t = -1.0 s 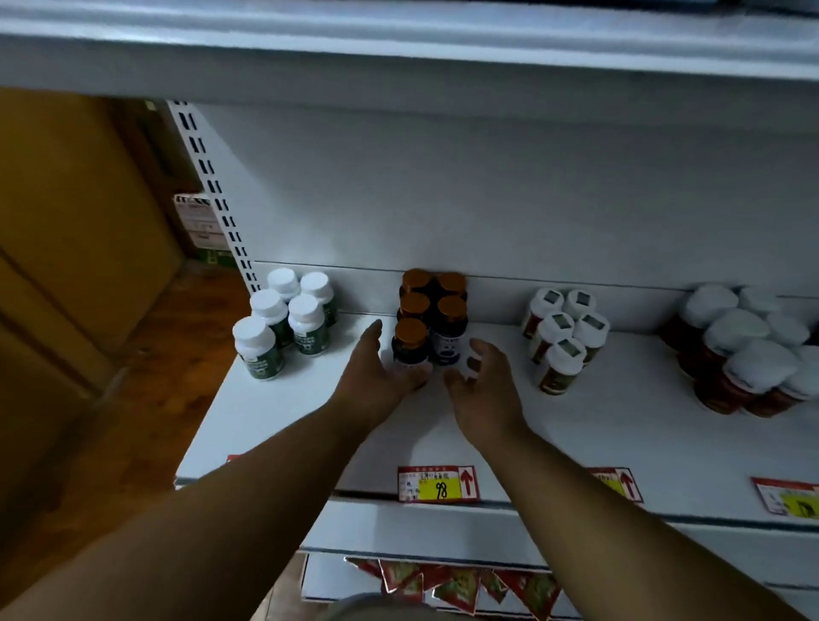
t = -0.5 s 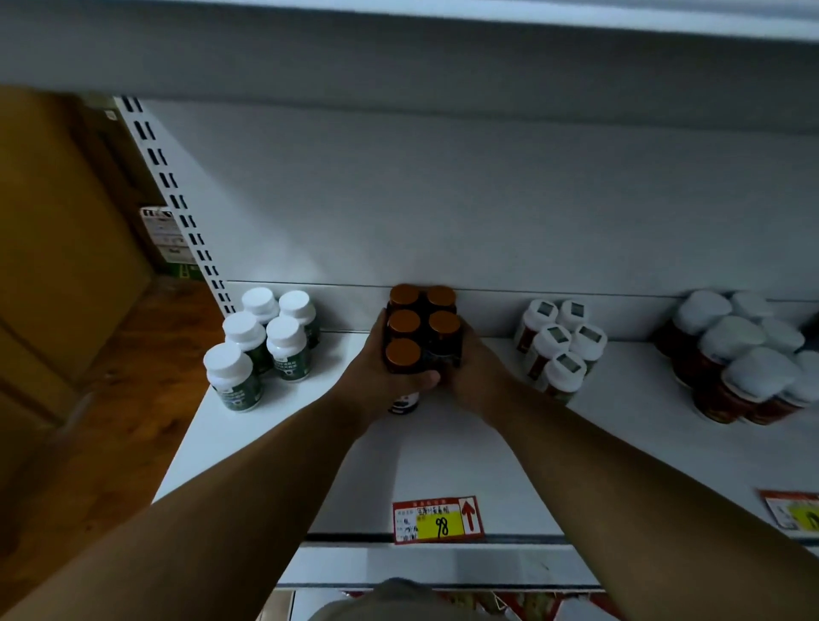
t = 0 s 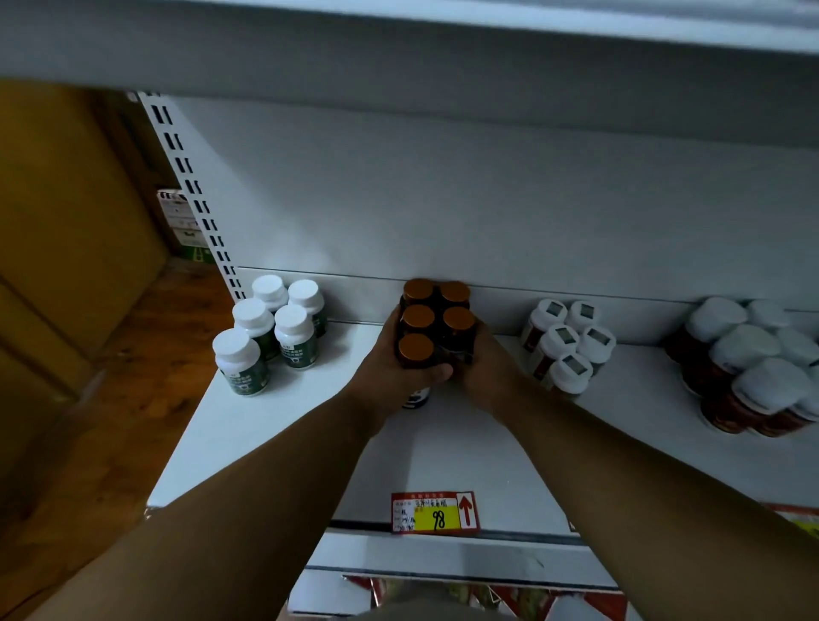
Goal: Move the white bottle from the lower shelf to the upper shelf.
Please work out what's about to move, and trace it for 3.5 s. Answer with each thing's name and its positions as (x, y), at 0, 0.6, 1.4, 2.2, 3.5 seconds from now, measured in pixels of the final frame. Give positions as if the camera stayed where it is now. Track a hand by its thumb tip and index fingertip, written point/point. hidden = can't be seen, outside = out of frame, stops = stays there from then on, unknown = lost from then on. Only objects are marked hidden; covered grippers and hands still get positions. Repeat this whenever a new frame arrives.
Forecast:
left hand: (451, 383)/(427, 307) (406, 405)/(383, 354) (369, 423)/(357, 398) (251, 392)/(230, 324) (266, 381)/(257, 307)
right hand: (433, 348)/(436, 319) (439, 400)/(452, 374) (396, 432)/(412, 429) (270, 376)/(311, 343) (275, 345)/(314, 296)

